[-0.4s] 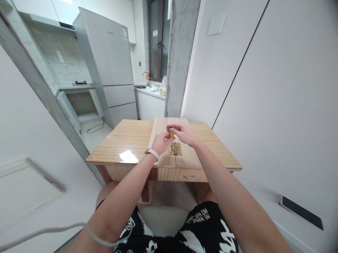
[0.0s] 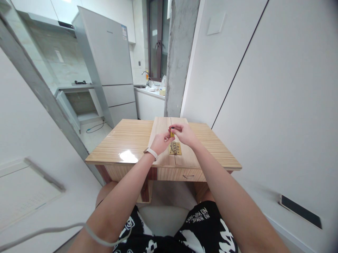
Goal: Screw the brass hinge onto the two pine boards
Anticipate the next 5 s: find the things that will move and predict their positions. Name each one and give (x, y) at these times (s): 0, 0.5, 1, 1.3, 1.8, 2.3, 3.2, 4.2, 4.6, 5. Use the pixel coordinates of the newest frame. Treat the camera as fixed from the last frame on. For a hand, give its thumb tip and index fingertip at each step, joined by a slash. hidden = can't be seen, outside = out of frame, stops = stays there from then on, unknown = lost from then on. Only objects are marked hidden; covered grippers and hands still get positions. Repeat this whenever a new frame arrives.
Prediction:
yellow and black screwdriver: (173, 136) (174, 136) (174, 134) (173, 135) (173, 135) (172, 136) (173, 134) (176, 132) (201, 139) (199, 143)
small dark screw: hidden hidden hidden hidden hidden hidden hidden (158, 140) (159, 140) (165, 141)
left hand: (175, 138)/(175, 138) (176, 138)/(174, 134) (175, 137)/(175, 135) (176, 137)/(175, 137) (175, 137)/(175, 139) (177, 138)/(175, 139) (176, 137)/(176, 135) (157, 139)/(158, 136) (157, 140)/(158, 141) (164, 140)/(165, 141)
right hand: (172, 131)/(169, 129) (172, 129)/(174, 129) (170, 129)/(176, 130) (170, 130)/(171, 129) (172, 131)/(168, 130) (171, 131)/(169, 129) (171, 131)/(173, 130) (178, 129)/(175, 123) (202, 134)/(202, 129) (200, 138)/(200, 133)

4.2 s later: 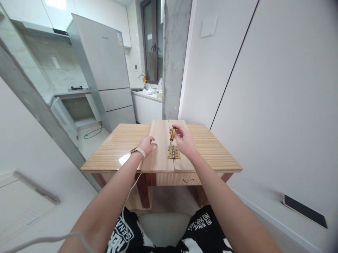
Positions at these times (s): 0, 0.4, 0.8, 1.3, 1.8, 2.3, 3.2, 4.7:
yellow and black screwdriver: (172, 137) (198, 143) (197, 146) (197, 148) (197, 149) (196, 149) (187, 142) (183, 140)
small dark screw: (155, 144) (156, 144) (162, 145) hidden hidden hidden (179, 153) (179, 155)
left hand: (154, 143)/(155, 141) (154, 144)/(155, 145) (161, 144)/(162, 146) (177, 150)/(180, 152) (178, 151)/(181, 154) (179, 153)/(182, 148) stops
right hand: (174, 134)/(171, 127) (199, 138)/(199, 132) (198, 142)/(198, 136) (197, 144)/(196, 137) (197, 145)/(196, 138) (195, 145)/(193, 138) (189, 137)/(189, 130) (186, 135)/(180, 129)

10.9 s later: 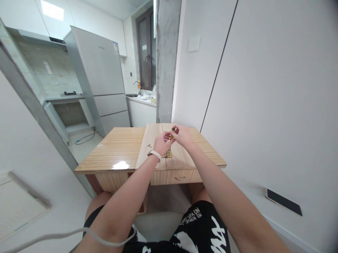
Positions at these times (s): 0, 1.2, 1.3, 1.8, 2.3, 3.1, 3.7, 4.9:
left hand: (175, 140)/(171, 136) (170, 159)/(166, 147) stops
right hand: (171, 132)/(172, 131) (170, 137)/(168, 137) (167, 136)/(168, 136) (168, 138)/(166, 138) (167, 135)/(171, 137) (167, 138)/(168, 137) (170, 139)/(168, 137) (168, 137)/(168, 136)

